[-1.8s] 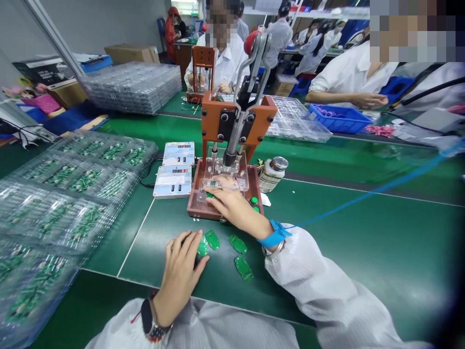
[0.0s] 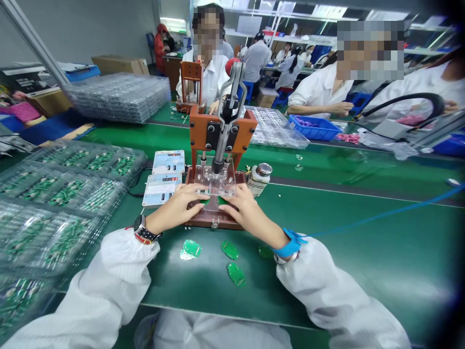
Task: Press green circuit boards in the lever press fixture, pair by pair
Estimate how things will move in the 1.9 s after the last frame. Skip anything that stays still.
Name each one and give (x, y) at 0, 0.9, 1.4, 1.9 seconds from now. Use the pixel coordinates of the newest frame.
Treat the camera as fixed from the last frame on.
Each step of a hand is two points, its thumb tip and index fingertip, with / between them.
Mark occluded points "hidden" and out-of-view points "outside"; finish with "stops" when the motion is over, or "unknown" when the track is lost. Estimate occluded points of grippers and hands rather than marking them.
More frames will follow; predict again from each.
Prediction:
press lever with red handle: (232, 67) (232, 67) (232, 67) (237, 148)
left hand: (202, 203)/(211, 198) (204, 205)/(208, 198) (203, 205)/(205, 198) (172, 184)/(174, 175)
right hand: (220, 206)/(216, 196) (237, 190)/(230, 183) (291, 76)/(270, 76) (225, 144)/(210, 129)

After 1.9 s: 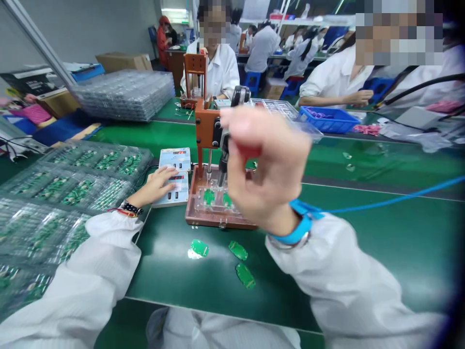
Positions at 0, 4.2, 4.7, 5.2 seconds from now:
press lever with red handle: (248, 147) (240, 154) stops
left hand: (178, 183)/(179, 173) (84, 202)/(86, 193) (85, 202)/(88, 186) (91, 198)/(84, 192)

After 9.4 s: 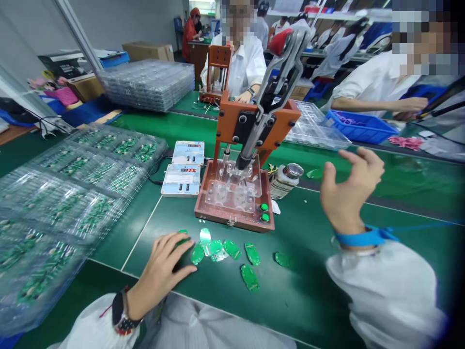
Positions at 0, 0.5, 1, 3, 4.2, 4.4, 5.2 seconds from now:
press lever with red handle: (280, 43) (280, 43) (280, 43) hidden (264, 147) stops
green circuit board: (315, 174) (343, 178) (343, 178) hidden hidden hidden hidden
green circuit board: (182, 238) (182, 225) (220, 195) stops
green circuit board: (198, 253) (204, 234) (244, 194) (240, 196) stops
left hand: (193, 261)/(194, 243) (186, 232)/(190, 215) (220, 200)/(229, 195) (188, 166)/(190, 158) (184, 186)/(191, 161) (185, 187)/(191, 161) (204, 248)/(214, 230)
right hand: (322, 163)/(334, 151) (195, 261)/(191, 258) (247, 203)/(238, 196) unknown

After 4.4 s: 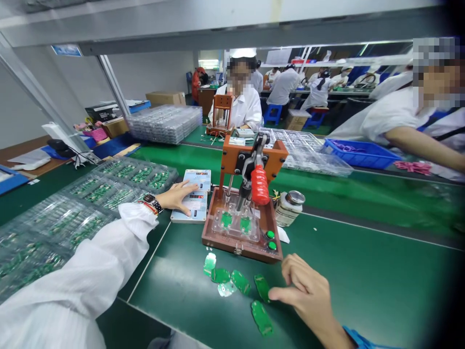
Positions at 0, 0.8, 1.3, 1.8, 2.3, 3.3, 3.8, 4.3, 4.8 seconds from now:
press lever with red handle: (259, 186) (259, 186) (259, 186) (259, 186) (259, 186) (259, 186) (264, 181) (265, 146) (265, 107)
green circuit board: (209, 264) (213, 271) (206, 272) (197, 278) (204, 278) (200, 281) (199, 281) (197, 280) (192, 275)
green circuit board: (220, 276) (220, 276) (221, 274) (212, 263) (210, 280) (208, 278) (207, 277) (206, 275) (201, 270)
left hand: (193, 212)/(199, 188) (211, 279)/(221, 258) (206, 282)/(213, 257) (190, 281)/(202, 256) (208, 289)/(209, 258) (209, 286)/(209, 265) (206, 285)/(210, 263) (202, 285)/(209, 263) (201, 277)/(204, 256)
right hand: (266, 284)/(301, 294) (248, 312)/(282, 310) (222, 284)/(221, 278) (210, 278)/(208, 280) (221, 320)/(252, 289) (258, 322)/(310, 312) (253, 205)/(253, 179) unknown

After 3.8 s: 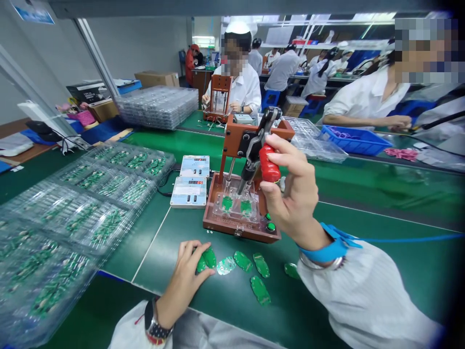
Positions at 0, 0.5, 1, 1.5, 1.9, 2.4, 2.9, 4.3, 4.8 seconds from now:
press lever with red handle: (270, 163) (273, 119) (275, 81) (275, 81) (275, 81) (275, 81) (275, 81) (275, 81) (311, 47)
green circuit board: (227, 204) (227, 204) (227, 204) (228, 204) (230, 208) (322, 199) (408, 186) stops
green circuit board: (246, 207) (246, 207) (247, 208) hidden hidden hidden (431, 192) stops
green circuit board: (201, 262) (200, 260) (195, 256) (201, 229) (209, 204) (226, 206) stops
green circuit board: (209, 258) (208, 256) (204, 252) (210, 224) (217, 202) (236, 207) (245, 209) stops
left hand: (208, 265)/(212, 245) (204, 265)/(210, 245) (204, 258)/(206, 239) (212, 230)/(211, 211) (219, 208)/(218, 191) (236, 216)/(242, 198) (238, 215)/(241, 198) (224, 202)/(222, 180) (203, 197)/(203, 174)

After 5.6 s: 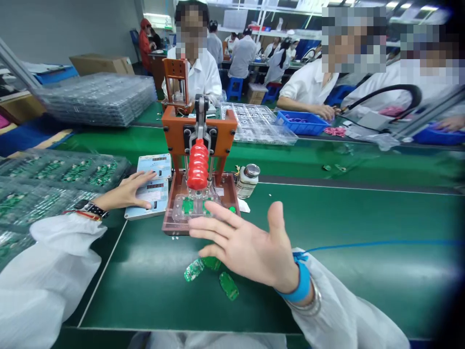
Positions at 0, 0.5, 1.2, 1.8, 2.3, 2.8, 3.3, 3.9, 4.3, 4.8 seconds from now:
press lever with red handle: (198, 165) (198, 165) (198, 165) (198, 165) (198, 165) (198, 165) (198, 165) (198, 165) (204, 159) (224, 41)
green circuit board: (194, 269) (194, 269) (194, 269) (198, 272) (194, 256) (194, 261) (192, 263) (197, 270) stops
left hand: (153, 205)/(157, 179) (150, 204)/(154, 179) (151, 229)/(156, 214) (194, 271)/(207, 260) (186, 267)/(199, 255) (182, 264)/(202, 253) (186, 274)/(203, 263) (203, 284)/(207, 255) (208, 282)/(214, 263) (206, 280)/(214, 267)
right hand: (271, 201)/(200, 204) (253, 206)/(198, 207) (212, 269)/(201, 261) (215, 265)/(203, 254) (215, 256)/(200, 253) (209, 264)/(201, 257) (216, 261)/(193, 262) (226, 244)/(215, 246) (186, 199)/(169, 178) unknown

